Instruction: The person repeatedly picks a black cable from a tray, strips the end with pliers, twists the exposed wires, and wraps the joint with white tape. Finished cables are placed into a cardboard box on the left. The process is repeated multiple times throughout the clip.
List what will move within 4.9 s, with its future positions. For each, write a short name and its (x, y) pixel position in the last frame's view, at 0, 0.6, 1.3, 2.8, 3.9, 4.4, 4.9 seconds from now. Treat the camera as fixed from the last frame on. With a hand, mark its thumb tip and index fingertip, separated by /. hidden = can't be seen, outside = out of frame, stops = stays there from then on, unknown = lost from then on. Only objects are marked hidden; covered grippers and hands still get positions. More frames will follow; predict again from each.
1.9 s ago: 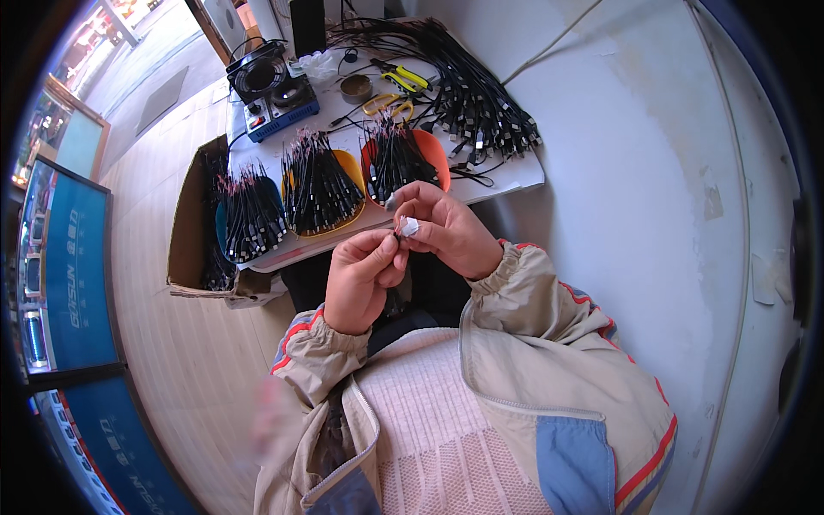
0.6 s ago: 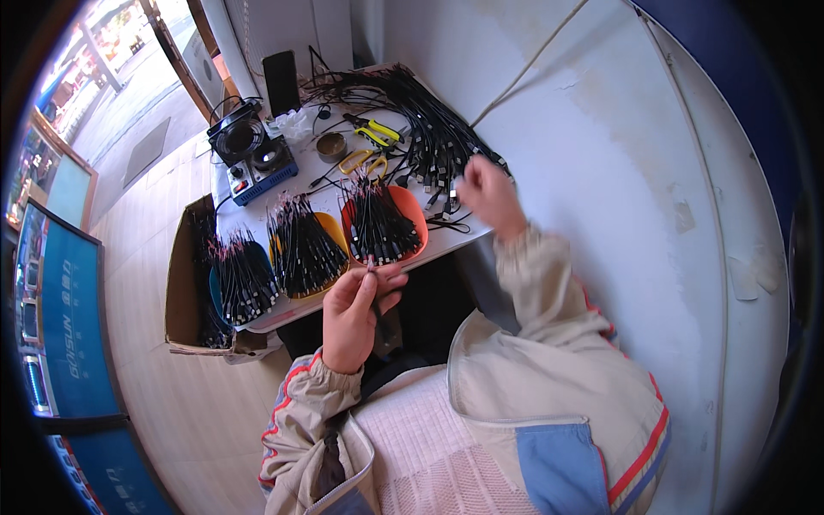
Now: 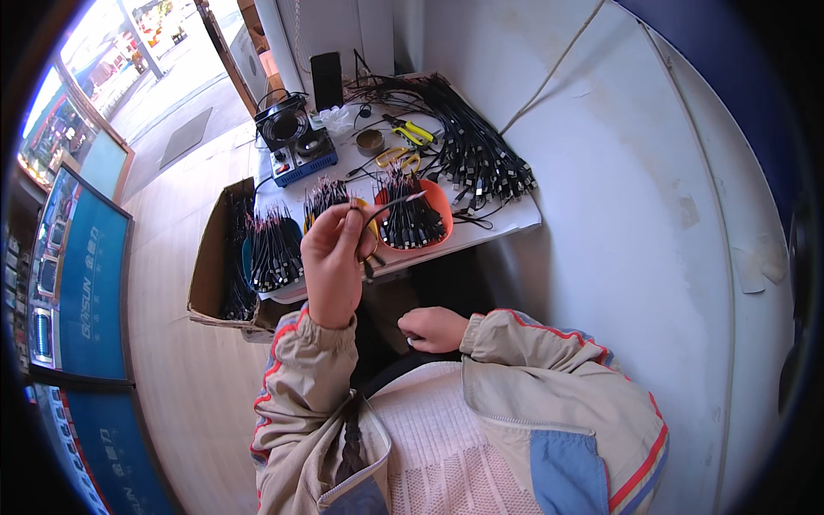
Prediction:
bunch of black cables: (364, 238) (378, 271) (411, 293) (415, 297) (415, 299) (412, 300) (408, 302)
left hand: (354, 214)/(366, 211) (370, 260)/(376, 254) (402, 265)/(417, 262) (412, 283)/(423, 283) (409, 285)/(420, 284) (409, 286)/(421, 288) (411, 292)/(418, 293)
right hand: (412, 343)/(414, 334) (441, 237)/(439, 227) (422, 259)/(418, 226) (429, 266)/(422, 263) (424, 260)/(410, 260) (420, 267)/(410, 260) (411, 271)/(407, 254)

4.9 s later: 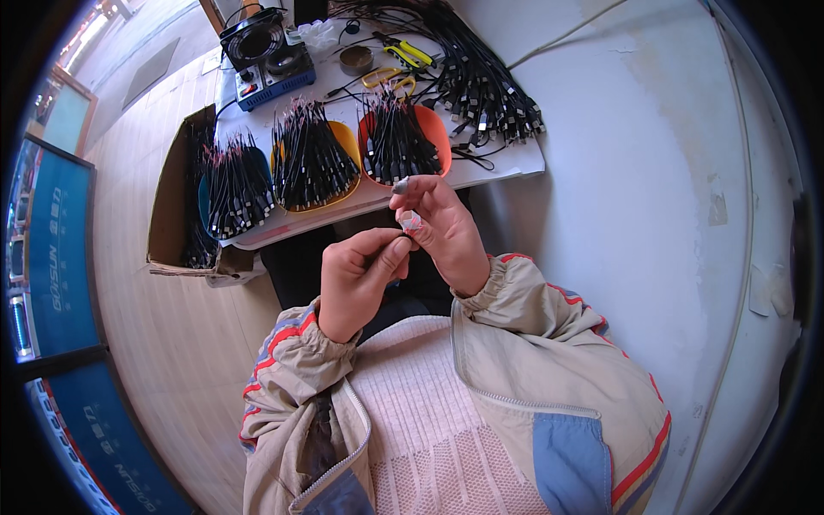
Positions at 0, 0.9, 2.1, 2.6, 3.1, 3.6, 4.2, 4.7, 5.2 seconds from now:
bunch of black cables: (400, 255) (372, 267) (390, 271) (384, 280) (374, 284) (364, 285) (388, 282) (381, 279) (387, 308)
left hand: (405, 244)/(412, 244) (371, 254)/(382, 261) (393, 270)/(389, 259) (385, 274)/(394, 276) (369, 282)/(382, 283) (351, 282)/(366, 279) (385, 276)/(386, 269) (376, 273)/(381, 267) (368, 278)/(386, 287)
right hand: (406, 218)/(402, 195) (428, 214)/(424, 202) (415, 257)/(411, 240) (408, 273)/(401, 259) (396, 279)/(385, 263) (414, 244)/(406, 223) (401, 268)/(396, 267) (400, 269)/(394, 253) (404, 279)/(399, 267)

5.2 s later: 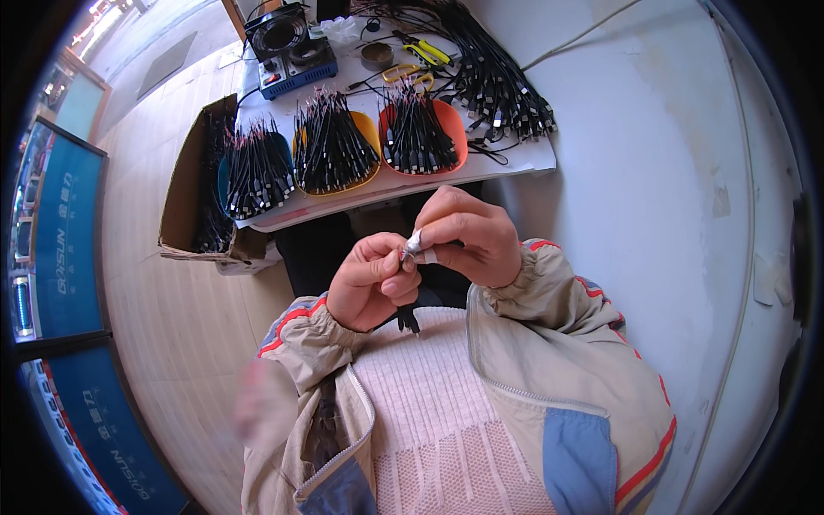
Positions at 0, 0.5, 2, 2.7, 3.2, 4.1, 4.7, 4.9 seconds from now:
bunch of black cables: (406, 283) (403, 269) (361, 58) (362, 61) (294, 57) (290, 62) (259, 54) (222, 94)
left hand: (388, 254)/(405, 263) (399, 262)/(408, 251) (368, 61)/(370, 57) (364, 62)/(372, 59) (302, 52)/(301, 48) (291, 64)/(294, 64) (270, 49)/(269, 46) (219, 72)/(218, 69)
right hand: (422, 256)/(420, 243) (421, 253)/(416, 240) (441, 212)/(425, 209) (439, 215)/(421, 203) (433, 224)/(415, 218) (426, 222)/(410, 217) (421, 235)/(406, 230) (406, 254)/(394, 251)

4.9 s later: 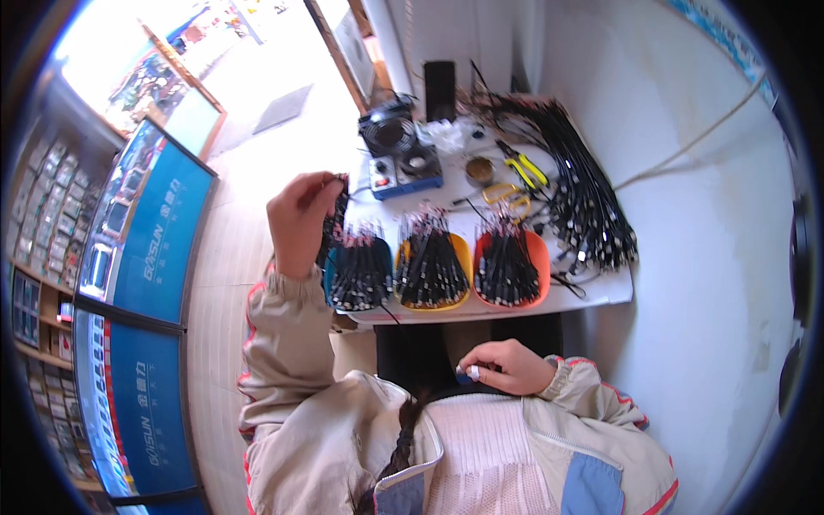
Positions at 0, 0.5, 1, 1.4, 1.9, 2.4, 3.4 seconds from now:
bunch of black cables: (336, 210) (173, 265) (222, 263) (298, 220) (348, 223) (375, 203) hidden
left hand: (333, 190)/(332, 185) (138, 245)/(139, 233) (198, 240)/(199, 235) (293, 204)/(294, 211) (350, 222)/(342, 220) (378, 200)/(372, 199) (334, 174)/(335, 173)
right hand: (474, 373)/(465, 368) (447, 383)/(439, 381) (444, 371)/(437, 368) (470, 372)/(466, 371) (495, 358)/(492, 358) (490, 357)/(487, 354) (480, 351)/(472, 341)

